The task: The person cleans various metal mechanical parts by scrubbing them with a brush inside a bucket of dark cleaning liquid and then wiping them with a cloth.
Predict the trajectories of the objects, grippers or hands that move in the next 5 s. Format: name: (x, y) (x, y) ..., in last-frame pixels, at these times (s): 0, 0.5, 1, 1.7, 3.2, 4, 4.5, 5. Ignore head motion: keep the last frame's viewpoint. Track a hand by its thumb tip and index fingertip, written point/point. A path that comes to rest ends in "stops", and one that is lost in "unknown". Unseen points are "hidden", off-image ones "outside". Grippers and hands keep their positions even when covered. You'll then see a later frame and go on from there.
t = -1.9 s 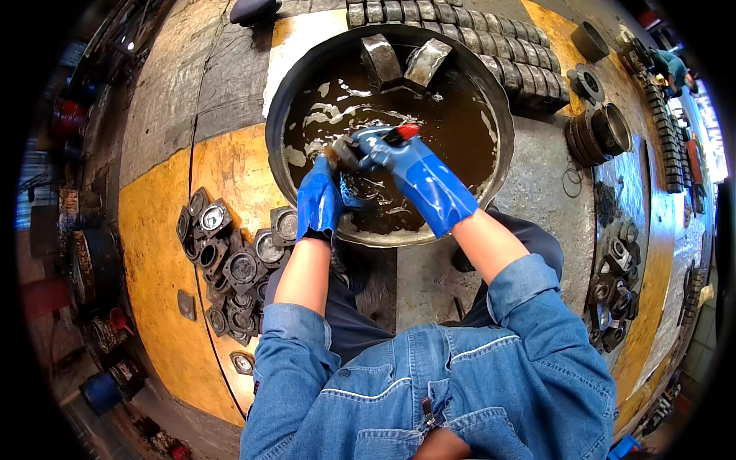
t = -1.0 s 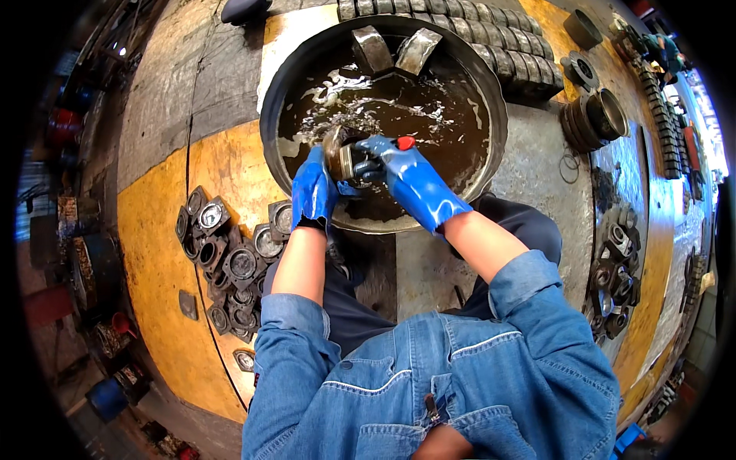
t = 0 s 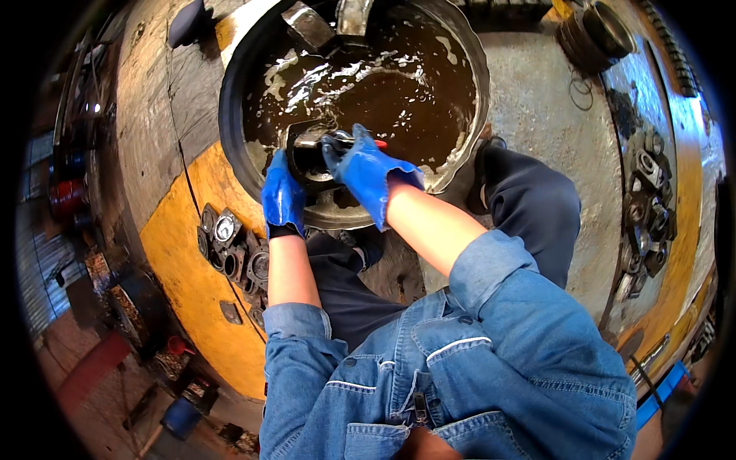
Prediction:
brush with red-tipped black handle: (343, 143) (293, 148) (322, 164) (333, 135) hidden (332, 144) (309, 141) (320, 149)
square metal bearing housing: (311, 152) (309, 175) (309, 154) (311, 159) (316, 152) (318, 149) (317, 168) (317, 155)
left hand: (295, 167)/(290, 147) (288, 171)/(286, 153) (285, 156)/(294, 152) (293, 166)/(289, 155) (293, 145)/(305, 152) (302, 150)/(303, 142) (286, 146)/(303, 141) (292, 144)/(307, 140)
right hand: (354, 125)/(341, 129) (309, 149)/(320, 139) (334, 179)/(335, 171) (330, 144)/(333, 136) (341, 168)/(340, 163) (318, 157)/(324, 137) (320, 153)/(331, 147) (335, 172)/(339, 163)

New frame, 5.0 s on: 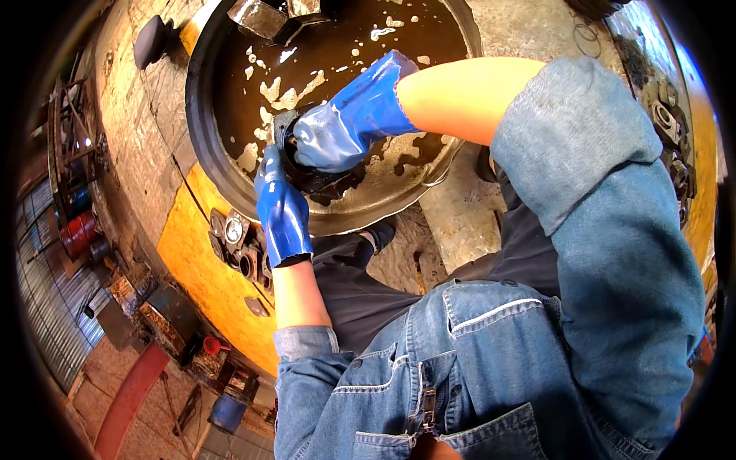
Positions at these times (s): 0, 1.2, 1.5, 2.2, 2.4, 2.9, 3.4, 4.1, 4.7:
brush with red-tipped black handle: (300, 146) (309, 124) (289, 144) (317, 170) (293, 148) (317, 129) (282, 156) (311, 173) (317, 130)
left hand: (269, 149)/(286, 138) (282, 162)/(278, 146) (265, 149)/(285, 134) (267, 149)/(289, 136) (269, 151)/(287, 137) (272, 150)/(284, 142) (263, 152)/(281, 139) (266, 148)/(285, 136) (285, 173)/(276, 141)
right hand: (321, 169)/(324, 156) (322, 147)/(320, 125) (321, 149)/(320, 145) (326, 171)/(325, 160) (312, 162)/(314, 157) (315, 148)/(312, 128) (305, 161)/(312, 148) (330, 171)/(328, 161) (314, 143)/(313, 122)

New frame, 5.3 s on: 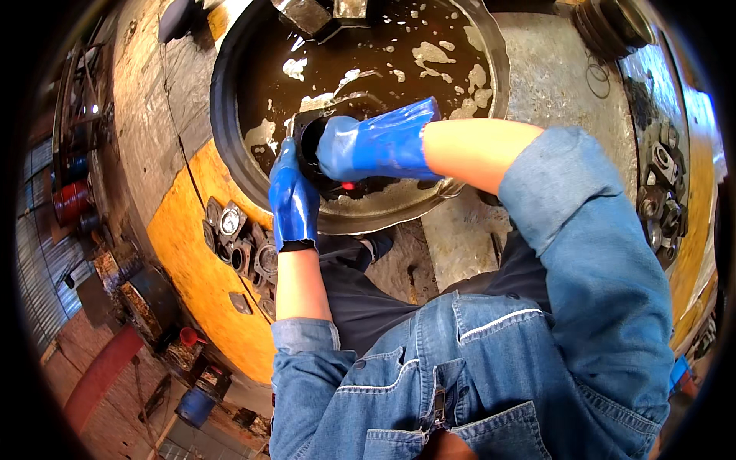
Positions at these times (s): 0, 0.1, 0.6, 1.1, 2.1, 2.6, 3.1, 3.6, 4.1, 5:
brush with red-tipped black handle: (342, 175) (338, 165) (332, 140) (337, 163) (343, 112) (351, 135) (366, 104) (367, 114) (380, 96) (365, 109)
square metal bearing housing: (317, 146) (319, 143) (320, 144) (319, 141) (328, 142) (327, 131) (332, 126) (341, 119) stops
left hand: (289, 141)/(307, 133) (287, 144)/(308, 133) (287, 138)/(311, 130) (291, 138)/(308, 130) (297, 136)/(314, 136) (322, 129)/(322, 128) (338, 127)/(330, 128) (352, 120)/(331, 121) (347, 123)/(334, 118) (344, 121)/(327, 118)
right hand: (341, 172)/(344, 161) (335, 178)/(337, 166) (330, 154)/(325, 150) (330, 176)/(322, 158) (329, 103)/(339, 108) (365, 145)/(356, 133) (360, 127)/(370, 114) (375, 138)/(375, 121) (372, 116)/(376, 106) (358, 117)/(351, 105)

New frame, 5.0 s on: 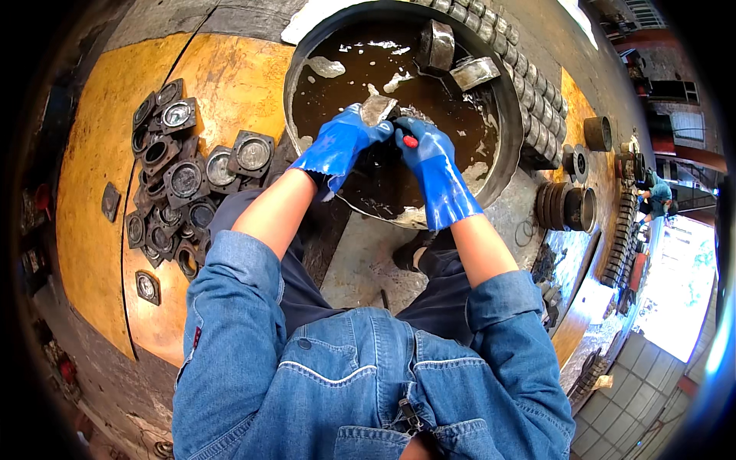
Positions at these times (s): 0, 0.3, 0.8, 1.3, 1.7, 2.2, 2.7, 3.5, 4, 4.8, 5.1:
brush with red-tipped black handle: (405, 135) (407, 142) (398, 132) (407, 141) (396, 134) (412, 141) (438, 146) (446, 149) (437, 153) (430, 143) (430, 113)
square metal bearing housing: (378, 122) (378, 124) (379, 123) (378, 122) (377, 121) (378, 122) (379, 121) (402, 141) (393, 140) stops
left hand: (382, 128)/(363, 114) (380, 129)/(359, 116) (385, 129)/(363, 115) (383, 131)/(363, 117) (383, 131)/(367, 118) (384, 129)/(364, 117) (387, 139)/(355, 111) (389, 151)/(398, 115) (379, 84)/(388, 97) (363, 77)/(375, 87) (367, 73)/(379, 83)
right hand: (397, 135)/(398, 124) (394, 150)/(400, 151) (392, 145)/(399, 137) (391, 150)/(400, 151) (390, 149)/(399, 143) (398, 150)/(404, 154) (431, 133)/(426, 136) (450, 142)/(442, 141) (430, 145)/(426, 147) (420, 137)/(421, 150) (434, 104)/(425, 103)

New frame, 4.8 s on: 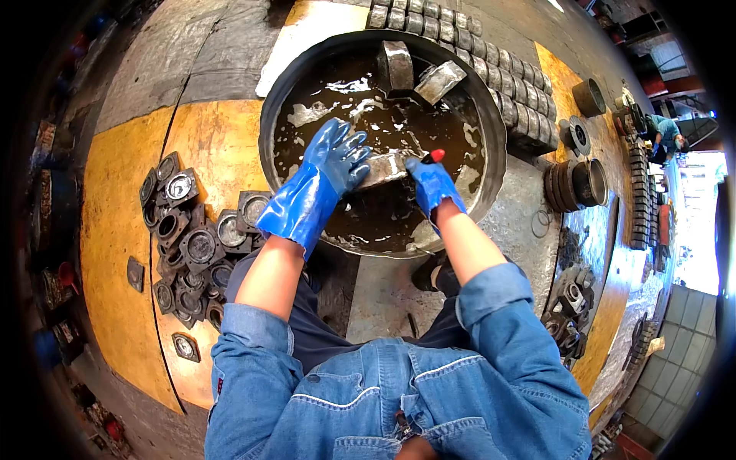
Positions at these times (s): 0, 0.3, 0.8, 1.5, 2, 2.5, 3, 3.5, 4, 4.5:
brush with red-tipped black handle: (421, 162) (403, 139) (401, 122) (429, 163) (421, 155) (417, 153) (417, 157) (431, 141) (402, 139) (421, 158)
square metal bearing housing: (381, 171) (381, 168) (373, 175) (374, 179) (384, 195) (388, 191) (387, 191) (371, 174) (356, 176) (362, 176)
left hand: (332, 120)/(349, 124) (335, 115)/(352, 120) (396, 183)/(403, 197) (385, 171)/(388, 177) (399, 202)/(380, 198) (396, 211)/(368, 191) (395, 209)/(377, 196) (370, 171)/(377, 175) (342, 171)/(352, 171) (337, 169)/(351, 167)
right hand: (409, 160)/(415, 171) (402, 130)/(398, 129) (395, 122)/(393, 127) (427, 149)/(418, 156) (416, 144)/(407, 149) (409, 152)/(408, 159) (408, 158)/(411, 165) (424, 135)/(416, 138) (391, 134)/(392, 139) (411, 151)/(412, 159)

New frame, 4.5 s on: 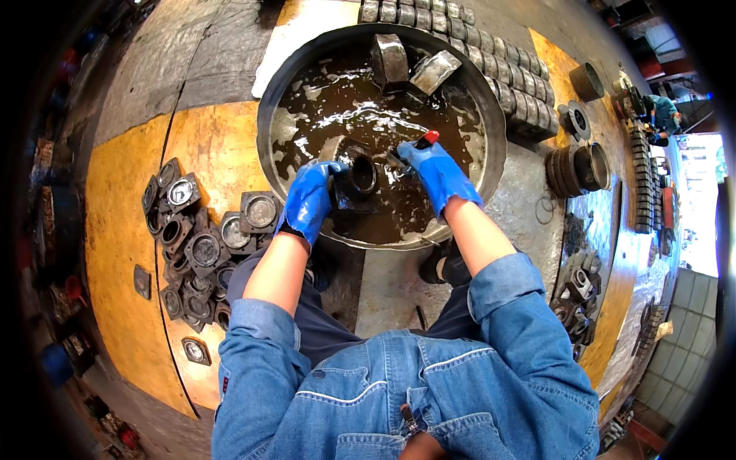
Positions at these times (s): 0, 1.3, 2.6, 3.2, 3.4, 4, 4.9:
brush with red-tipped black handle: (412, 151) (399, 154) (388, 184) (386, 170) (388, 159) (378, 174) (402, 176)
left hand: (329, 168)/(343, 165) (329, 150)/(332, 164) (325, 153)/(334, 166) (331, 151)/(336, 167) (326, 154)/(332, 167) (329, 151)/(338, 166) (355, 145)/(349, 148)
right hand: (401, 145)/(403, 153) (390, 144)/(388, 155) (386, 181)/(383, 178) (379, 176)/(382, 178) (382, 146)/(379, 154) (383, 174)/(371, 172) (400, 165)/(392, 168)

